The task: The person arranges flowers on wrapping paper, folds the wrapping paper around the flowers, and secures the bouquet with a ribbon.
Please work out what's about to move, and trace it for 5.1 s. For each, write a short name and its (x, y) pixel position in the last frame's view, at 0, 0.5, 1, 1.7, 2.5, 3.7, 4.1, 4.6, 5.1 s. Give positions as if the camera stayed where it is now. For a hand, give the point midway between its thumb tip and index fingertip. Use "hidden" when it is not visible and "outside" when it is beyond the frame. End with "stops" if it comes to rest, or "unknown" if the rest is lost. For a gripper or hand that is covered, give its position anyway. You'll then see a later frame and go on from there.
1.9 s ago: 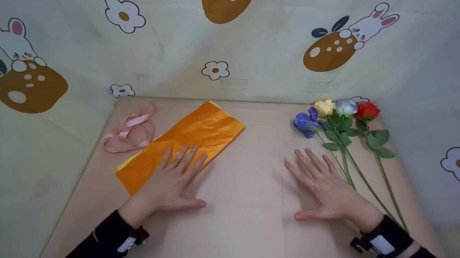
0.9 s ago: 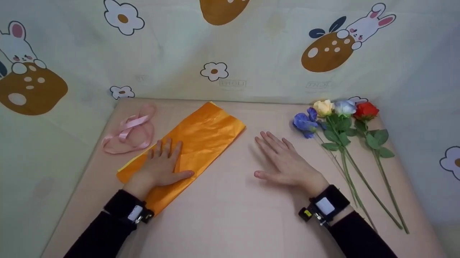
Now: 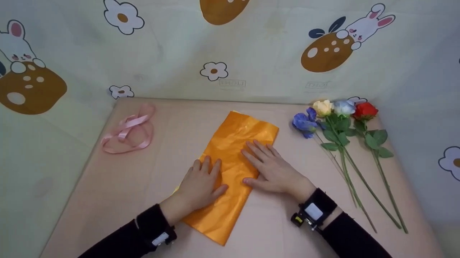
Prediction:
orange and yellow wrapping paper: (229, 172) (243, 181) (243, 181) (242, 181) (228, 174) (246, 173) (249, 173) (246, 172) (244, 174)
left hand: (220, 176) (217, 180) (212, 184) (212, 177) (217, 161) (260, 170) (257, 171) (232, 175) unknown

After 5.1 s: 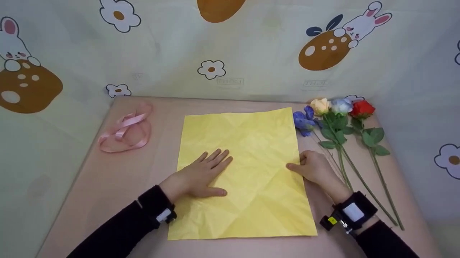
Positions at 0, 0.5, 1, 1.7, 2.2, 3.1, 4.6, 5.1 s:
orange and yellow wrapping paper: (242, 172) (245, 174) (246, 175) (248, 182) (249, 187) stops
right hand: (291, 167) (262, 173) (265, 180) (277, 185) (277, 186) (287, 195) unknown

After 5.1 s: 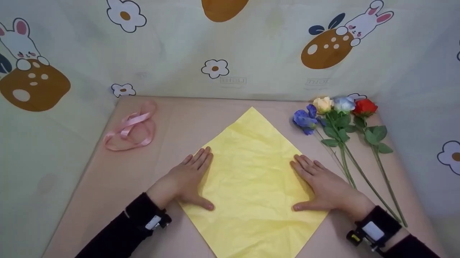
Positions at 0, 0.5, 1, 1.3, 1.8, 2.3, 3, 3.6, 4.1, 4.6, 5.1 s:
blue-purple iris: (326, 144) (326, 144) (326, 144) (326, 144) (323, 140) (317, 130) (263, 145) (251, 140) stops
left hand: (210, 181) (215, 157) (217, 144) (220, 146) (220, 147) (236, 159) (260, 185) (253, 170) (253, 182) (251, 184) (250, 187)
right hand: (290, 183) (305, 149) (319, 141) (321, 142) (324, 146) (314, 130) (260, 143) (250, 152) (249, 153) stops

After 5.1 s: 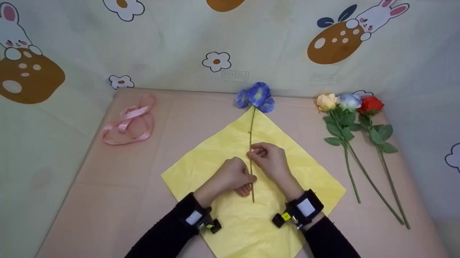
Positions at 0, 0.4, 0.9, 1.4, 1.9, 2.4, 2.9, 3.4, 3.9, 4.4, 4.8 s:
orange and yellow wrapping paper: (253, 182) (253, 182) (253, 182) (253, 182) (253, 182) (244, 181) (243, 181) (251, 183) stops
peach rose: (349, 145) (349, 145) (349, 145) (349, 145) (347, 138) (335, 131) (330, 129) (303, 134) (294, 136) (290, 139) (282, 138)
left hand: (250, 185) (250, 183) (236, 154) (230, 156) (231, 157) (238, 161) (227, 162) (237, 167) (238, 168) (238, 175) (240, 176)
right hand: (247, 152) (261, 143) (326, 134) (347, 144) (344, 136) (335, 124) (329, 121) (302, 125) (292, 127) (287, 129) (280, 126)

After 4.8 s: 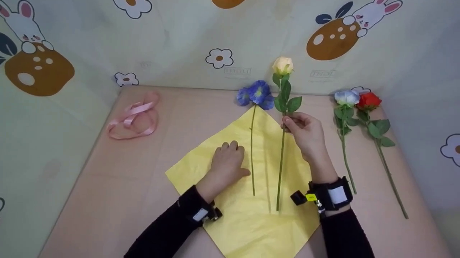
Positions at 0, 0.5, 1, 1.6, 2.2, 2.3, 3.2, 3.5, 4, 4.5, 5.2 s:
peach rose: (284, 127) (275, 132) (270, 130) (264, 133) (263, 138) stops
pale blue rose: (343, 137) (343, 137) (343, 137) (343, 137) (343, 137) (343, 137) (343, 137) (343, 137) (343, 137) (339, 127) (345, 117)
left hand: (242, 168) (250, 159) (263, 169) (257, 169) (255, 175) (255, 175) (254, 173) (254, 171) (246, 156) (247, 158) (249, 162)
right hand: (281, 119) (275, 122) (270, 121) (260, 135) (260, 141) (260, 140) (261, 140) (270, 135) (321, 125) (341, 138) (346, 127)

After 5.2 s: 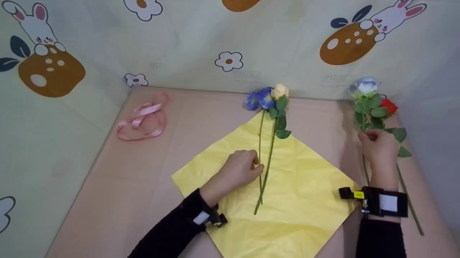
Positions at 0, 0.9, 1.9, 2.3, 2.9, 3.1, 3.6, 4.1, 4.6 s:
pale blue rose: (362, 133) (305, 131) (264, 136) (261, 139) (255, 143) (254, 144) (253, 145) (256, 143) (263, 142)
left hand: (256, 168) (271, 172) (267, 176) (261, 178) (253, 178) stops
right hand: (359, 135) (299, 130) (257, 139) (255, 142) (250, 147) (250, 147) (251, 148) (249, 146) (255, 150)

